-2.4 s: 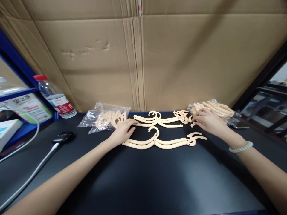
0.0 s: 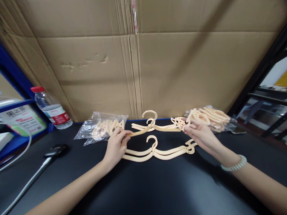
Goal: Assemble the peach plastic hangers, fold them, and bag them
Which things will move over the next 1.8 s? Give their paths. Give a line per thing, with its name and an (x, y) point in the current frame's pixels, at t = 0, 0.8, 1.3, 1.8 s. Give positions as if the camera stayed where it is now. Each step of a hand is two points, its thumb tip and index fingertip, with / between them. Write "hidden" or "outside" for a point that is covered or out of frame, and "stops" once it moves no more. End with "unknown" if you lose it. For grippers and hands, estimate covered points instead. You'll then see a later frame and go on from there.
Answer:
peach plastic hanger: (153, 125) (154, 129) stops
peach hanger end piece: (189, 119) (185, 128) (186, 127) (188, 124)
right hand: (185, 127)/(185, 122) (182, 132)/(184, 133) stops

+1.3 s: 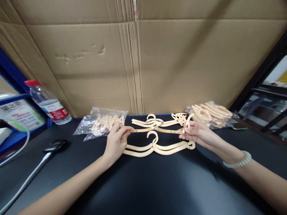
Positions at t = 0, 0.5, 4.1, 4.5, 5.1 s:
peach plastic hanger: (155, 127) (156, 125) (154, 140) stops
peach hanger end piece: (187, 122) (190, 120) (195, 142) stops
left hand: (127, 130)/(133, 130) (127, 131)/(134, 130) (145, 150)/(151, 146) (137, 130)/(141, 126) (144, 127)/(143, 125)

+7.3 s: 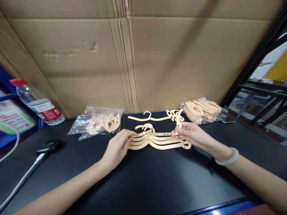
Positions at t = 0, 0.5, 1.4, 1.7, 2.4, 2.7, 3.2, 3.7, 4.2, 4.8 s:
peach plastic hanger: (148, 133) (147, 131) (140, 120) (151, 131) (151, 136) (152, 135) (151, 131) stops
peach hanger end piece: (187, 137) (187, 137) (187, 137) (187, 137) (187, 137) (187, 137) (184, 131) (183, 130) (182, 130) (186, 130)
peach hanger end piece: (179, 121) (182, 118) (191, 121) (200, 121) (188, 135) (187, 134) (184, 128) stops
left hand: (131, 137)/(136, 135) (131, 138)/(136, 136) (130, 136)/(133, 132) (133, 143)/(135, 142) (133, 151)/(133, 155) (132, 149)/(133, 151) (129, 145)/(132, 145) (131, 146)/(130, 148) (129, 146)/(129, 148) (127, 134)/(129, 133)
right hand: (176, 130)/(177, 131) (175, 129)/(179, 129) (185, 122)/(181, 120) (195, 122)/(193, 121) (192, 149)/(193, 148) (190, 146)/(193, 145) (187, 135)/(188, 134) (186, 133)/(187, 133) (185, 129)/(185, 132) (182, 121)/(179, 123)

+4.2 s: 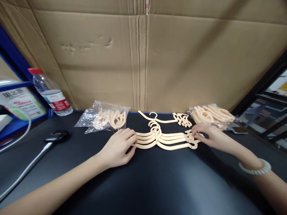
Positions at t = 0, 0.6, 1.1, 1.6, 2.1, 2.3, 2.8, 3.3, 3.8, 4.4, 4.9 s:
peach plastic hanger: (155, 119) (155, 119) (155, 120) (152, 108) (150, 123) (150, 123) (147, 122) (146, 123) (147, 125) (151, 132) (150, 129)
peach hanger end piece: hidden hidden hidden hidden (189, 117) (189, 117) (196, 112) (188, 123) (194, 120) (186, 130) (191, 123)
left hand: (134, 145)/(135, 147) (133, 132)/(136, 132) (149, 122)/(149, 117) (142, 115)/(141, 114) (136, 132)/(144, 127) (136, 135)/(144, 128) (136, 134)/(143, 126) (134, 134)/(141, 127) (134, 134)/(141, 128) (136, 137)/(144, 133) (137, 139)/(146, 133)
right hand: (194, 134)/(193, 137) (190, 125)/(187, 127) (169, 121)/(170, 119) (181, 113)/(178, 114) (191, 119)/(184, 121) (187, 121)/(182, 123) (198, 110)/(193, 110) (188, 126)/(186, 124) (185, 130)/(184, 128) (182, 136)/(184, 136) (180, 133)/(185, 132)

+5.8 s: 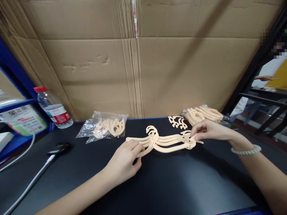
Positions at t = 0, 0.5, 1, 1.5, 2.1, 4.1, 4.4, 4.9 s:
peach plastic hanger: (154, 146) (155, 148) (156, 142) (156, 142) (155, 142) (159, 139) stops
peach plastic hanger: (154, 142) (154, 142) (156, 138) (156, 137) (155, 137) (160, 135) stops
peach plastic hanger: (154, 137) (154, 137) (156, 135) (156, 135) (155, 134) (159, 132) stops
peach plastic hanger: (153, 140) (155, 144) (156, 140) (156, 139) (155, 139) (160, 135) stops
peach hanger end piece: (193, 141) (192, 141) (189, 138) (189, 136) (194, 136) hidden hidden (188, 133)
left hand: (137, 155)/(143, 154) (141, 152)/(144, 155) (138, 148)/(145, 147) (139, 149)/(145, 147) (144, 155)/(146, 138) (147, 162)/(155, 164) (148, 163)/(155, 164) (155, 167)/(161, 165)
right hand: (193, 139)/(191, 138) (194, 145)/(195, 144) (192, 140)/(192, 140) (193, 137)/(192, 137) (165, 149)/(164, 131) unknown

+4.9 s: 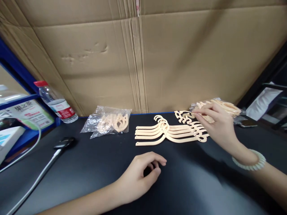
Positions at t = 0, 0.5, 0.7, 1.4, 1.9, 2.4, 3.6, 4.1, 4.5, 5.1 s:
peach plastic hanger: (165, 136) (165, 136) (165, 136) (177, 133) (182, 128) (183, 130) (180, 135) (177, 127) (167, 135) (165, 140)
peach hanger end piece: (193, 115) (149, 147) (141, 142) (123, 128) (129, 127) (133, 127) (130, 131) (126, 143) (123, 147) (122, 149)
left hand: (160, 168)/(167, 164) (160, 152)/(158, 151) (151, 146)/(149, 152) (137, 133)/(135, 134) (141, 135)/(140, 138) (143, 137)/(143, 138) (143, 140)/(137, 142) (146, 142)/(140, 147) (165, 190)/(173, 180) (160, 180)/(164, 157)
right hand: (196, 114)/(192, 114) (165, 152)/(163, 153) (167, 152)/(165, 149) (179, 136)/(181, 137) (185, 132)/(184, 131) (187, 133)/(184, 131) (183, 140)/(180, 139) (183, 134)/(180, 128) (176, 142)/(172, 139) (174, 142)/(172, 143)

